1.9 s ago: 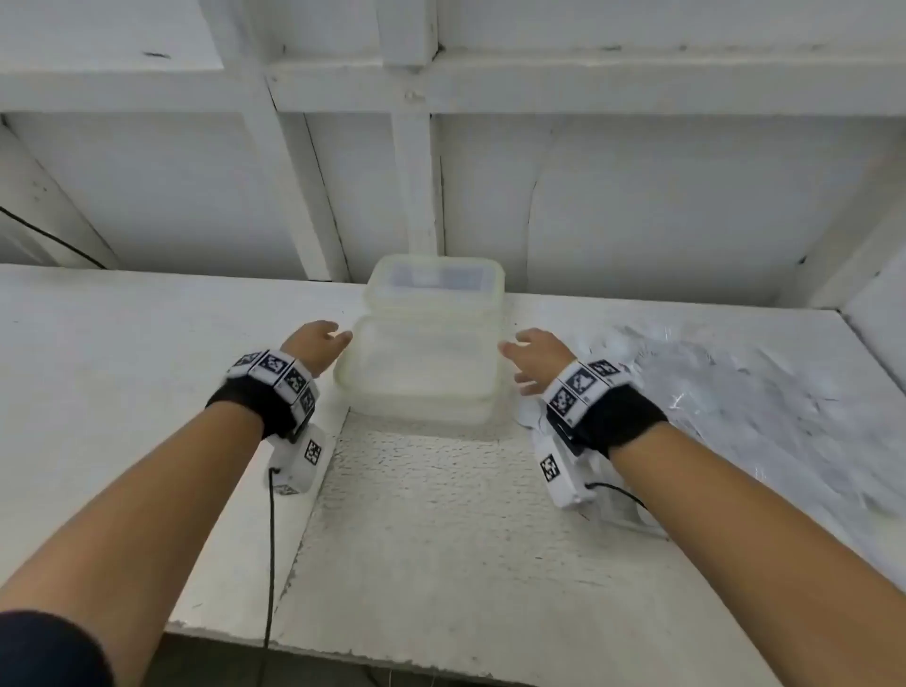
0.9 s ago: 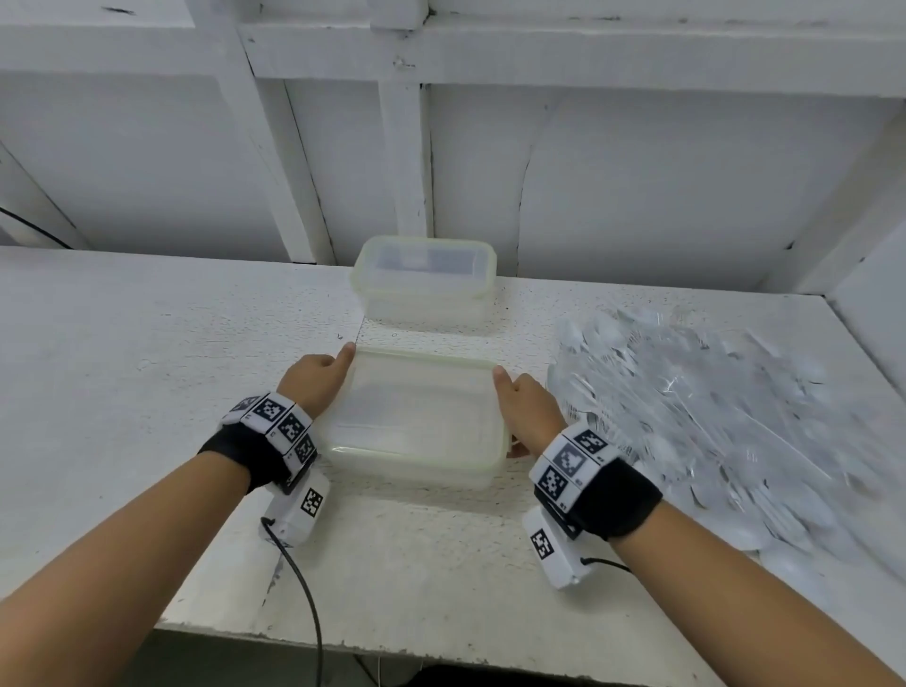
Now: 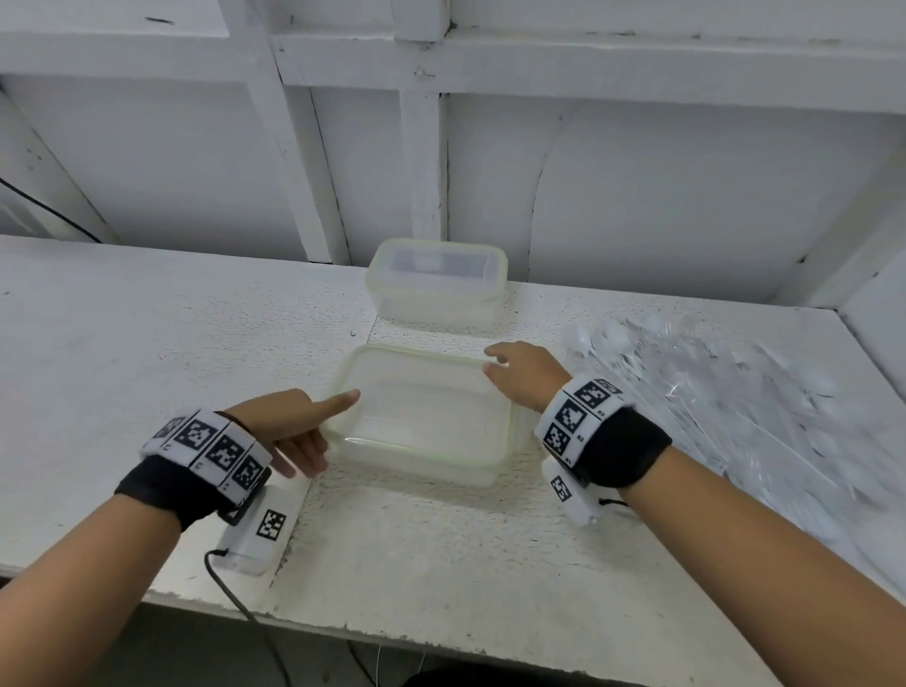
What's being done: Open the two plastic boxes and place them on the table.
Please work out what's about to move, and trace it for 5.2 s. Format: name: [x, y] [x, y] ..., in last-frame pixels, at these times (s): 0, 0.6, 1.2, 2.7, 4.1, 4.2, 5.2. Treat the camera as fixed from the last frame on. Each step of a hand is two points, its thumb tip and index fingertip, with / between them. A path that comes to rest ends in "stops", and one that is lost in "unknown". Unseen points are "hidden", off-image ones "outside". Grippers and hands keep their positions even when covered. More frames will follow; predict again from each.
large clear plastic box: [420, 422] [432, 431] [431, 432] [408, 340] [436, 393] [436, 392] [436, 410]
large green-rimmed lid: [420, 405] [432, 411] [431, 413] [465, 419] [437, 417] stops
left hand: [356, 395]/[322, 458] [392, 351]/[366, 374] [377, 351]/[359, 371] [352, 351]/[363, 347] [349, 359]/[360, 381] [346, 370]/[356, 392] [381, 247]/[380, 259]
right hand: [489, 360]/[488, 348] [489, 365]/[484, 400] [488, 358]/[493, 372] [524, 388]/[517, 365] [511, 385]/[509, 388] [506, 374]/[515, 370] [496, 269]/[500, 278]

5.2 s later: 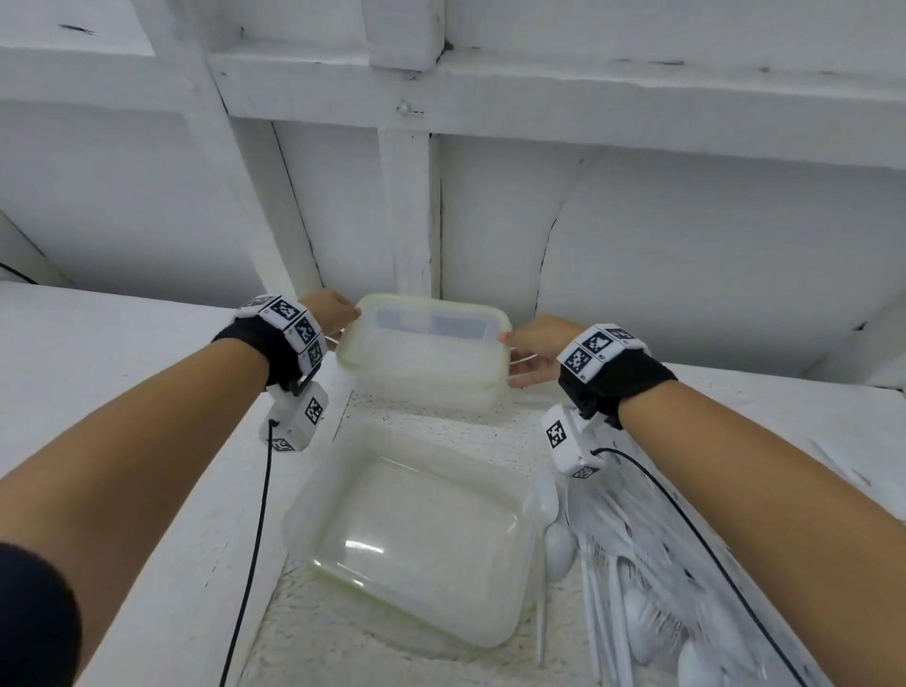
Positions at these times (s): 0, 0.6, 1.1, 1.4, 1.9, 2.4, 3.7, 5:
small clear plastic box: [425, 364] [426, 361] [425, 356] [422, 363] [421, 364] [407, 374] [413, 377] [414, 383]
small green-rimmed lid: [425, 341] [426, 338] [425, 336] [421, 345] [420, 345] [404, 351] [406, 354] [396, 290]
left hand: [357, 311]/[357, 321] [358, 327]/[362, 335] [358, 328]/[366, 336] [370, 305]/[365, 331] [354, 291]/[349, 324] [347, 360]/[346, 383] [346, 360]/[343, 383] [340, 242]/[359, 291]
right hand: [497, 343]/[503, 352] [494, 335]/[502, 338] [496, 334]/[502, 343] [492, 338]/[499, 347] [493, 340]/[493, 339] [468, 361]/[483, 378] unknown

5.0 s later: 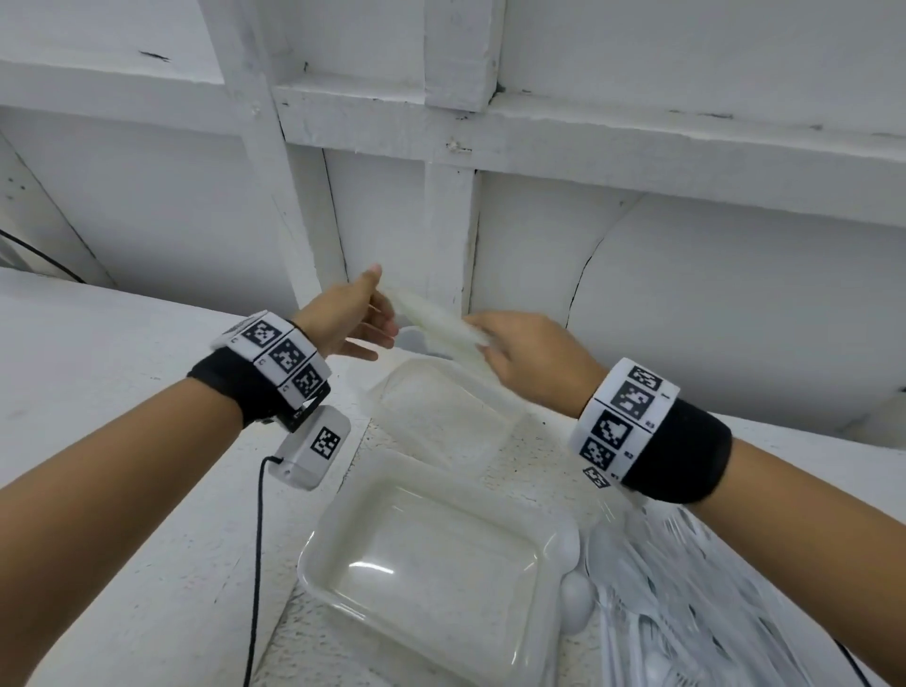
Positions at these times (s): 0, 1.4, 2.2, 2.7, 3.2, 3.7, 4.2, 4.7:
small clear plastic box: [440, 411] [473, 404] [439, 406] [442, 387] stops
small green-rimmed lid: [436, 322] [457, 420] [457, 420] [457, 420] [457, 420] [444, 423] [442, 411] [445, 406]
left hand: [378, 267]/[392, 316] [406, 359]/[399, 372] [369, 381]/[370, 388] [372, 365]/[368, 380] [351, 374]/[350, 393] [368, 389]/[363, 403] [361, 382]/[359, 394] [344, 412]/[341, 438]
right hand: [477, 338]/[462, 315] [557, 372]/[561, 405] [518, 384]/[518, 395] [517, 355]/[511, 376] [533, 381]/[535, 399] [515, 410]/[528, 396] [514, 418]/[517, 417] [543, 437]/[538, 447]

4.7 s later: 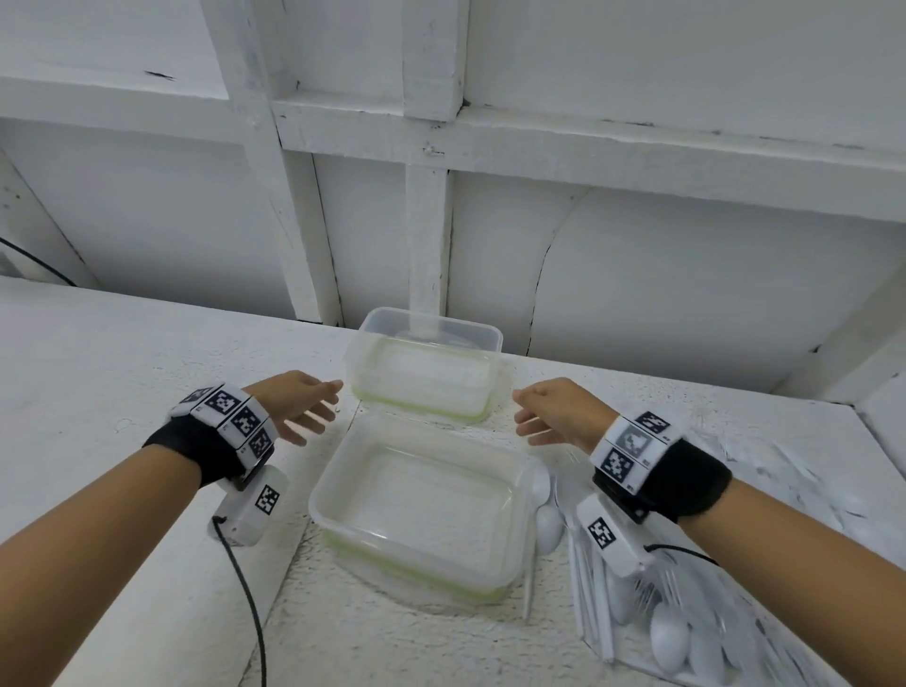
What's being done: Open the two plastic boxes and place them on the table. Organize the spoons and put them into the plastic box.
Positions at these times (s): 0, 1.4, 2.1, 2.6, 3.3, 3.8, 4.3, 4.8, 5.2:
large clear plastic box: [425, 503] [395, 469] [396, 481] stops
bunch of white plastic spoons: [537, 513] [537, 513] [532, 486] [513, 491] [533, 487] [540, 470] [500, 424] [493, 438] [488, 444]
left hand: [342, 381]/[338, 407] [315, 407]/[313, 429] [542, 540]/[525, 508] [517, 529]/[519, 539] [551, 519]/[522, 516] [546, 513]/[530, 528] [516, 468]/[521, 489] [531, 504]/[515, 492] [532, 484]/[518, 486]
right hand: [514, 391]/[511, 403] [495, 427]/[503, 441] [643, 533]/[626, 540] [584, 569]/[616, 596] [606, 568]/[620, 590] [610, 555]/[629, 581] [626, 536]/[614, 535] [646, 545]/[639, 530] [615, 553]/[620, 554]

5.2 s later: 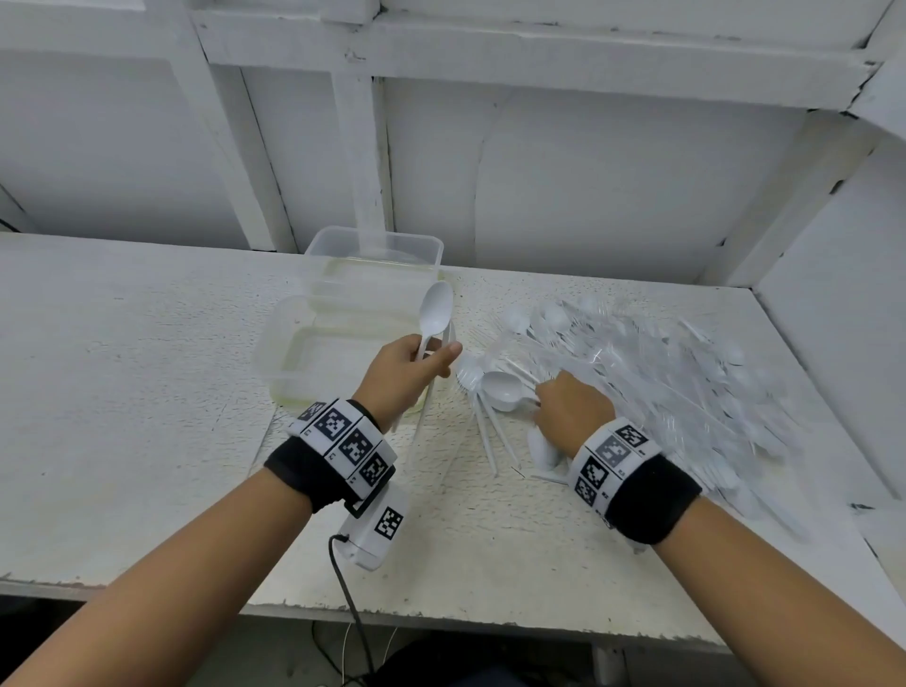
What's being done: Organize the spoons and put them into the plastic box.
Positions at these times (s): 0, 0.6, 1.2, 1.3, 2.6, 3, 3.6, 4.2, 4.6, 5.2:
bunch of white plastic spoons: [430, 329] [424, 352] [469, 374] [481, 384] [474, 373] [484, 381] [484, 401] [484, 403] [490, 394] [469, 362]
bunch of white plastic spoons: [512, 392] [491, 373] [533, 359] [549, 352] [537, 328] [542, 334] [529, 319] [529, 314] [534, 312] [499, 342]
left hand: [457, 337]/[450, 347] [440, 365]/[442, 367] [468, 393]/[468, 409] [480, 406]/[478, 420] [485, 396]/[488, 403] [491, 399]/[489, 412] [488, 382]/[516, 409] [497, 394]/[519, 403] [500, 393]/[515, 406] [483, 369]/[496, 373]
right hand: [539, 405]/[544, 407] [484, 397]/[499, 411] [537, 391]/[533, 406] [559, 387]/[552, 396] [512, 362]/[517, 363] [506, 355]/[521, 362] [504, 356]/[511, 350] [506, 356]/[505, 339] [518, 337]/[516, 326] [506, 362]/[497, 376]

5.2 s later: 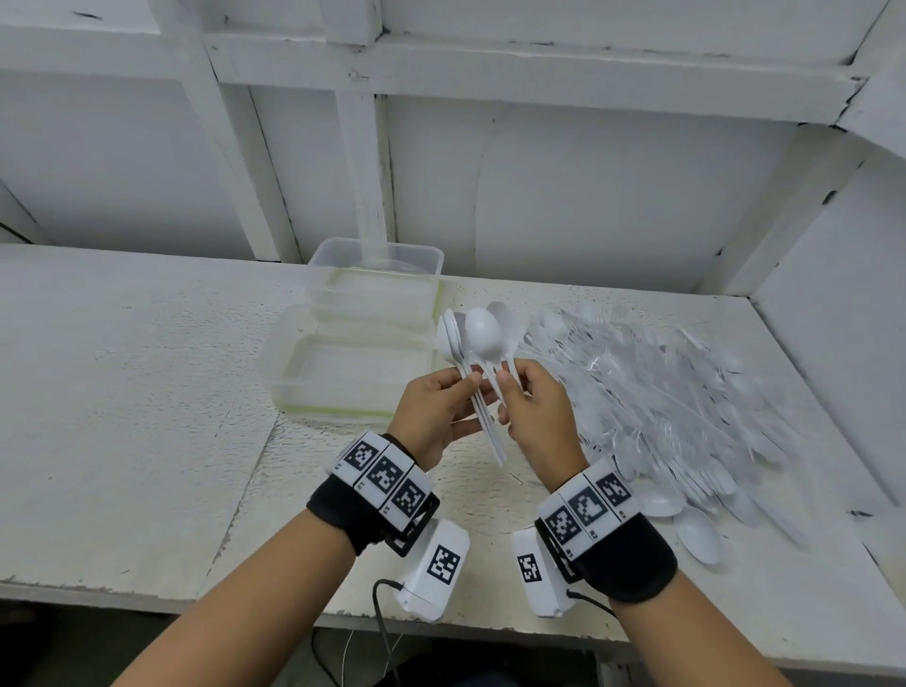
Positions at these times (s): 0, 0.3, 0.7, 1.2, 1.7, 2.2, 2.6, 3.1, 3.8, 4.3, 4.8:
bunch of white plastic spoons: [466, 368] [468, 372] [472, 374] [465, 368] [463, 371] [475, 378] [467, 386] [456, 386] [467, 393] [470, 395] [481, 417]
bunch of white plastic spoons: [495, 348] [493, 351] [502, 352] [487, 353] [482, 357] [513, 341] [522, 329] [493, 359] [489, 371] [477, 382] [487, 407]
left hand: [480, 374]/[492, 379] [484, 376]/[499, 384] [486, 378]/[500, 388] [487, 378]/[493, 386] [485, 378]/[494, 383] [486, 385]/[496, 388] [476, 392]/[488, 393] [461, 395]/[480, 391] [464, 355]/[492, 399] [465, 355]/[492, 397] [501, 406]/[518, 416]
right hand: [502, 368]/[494, 382] [497, 370]/[491, 382] [507, 368]/[501, 373] [501, 371]/[504, 350] [487, 375]/[476, 384] [518, 362]/[503, 378] [536, 346]/[510, 352] [489, 352]/[490, 338] [485, 349]/[492, 343] [479, 358]/[491, 336] [489, 368]/[489, 345]

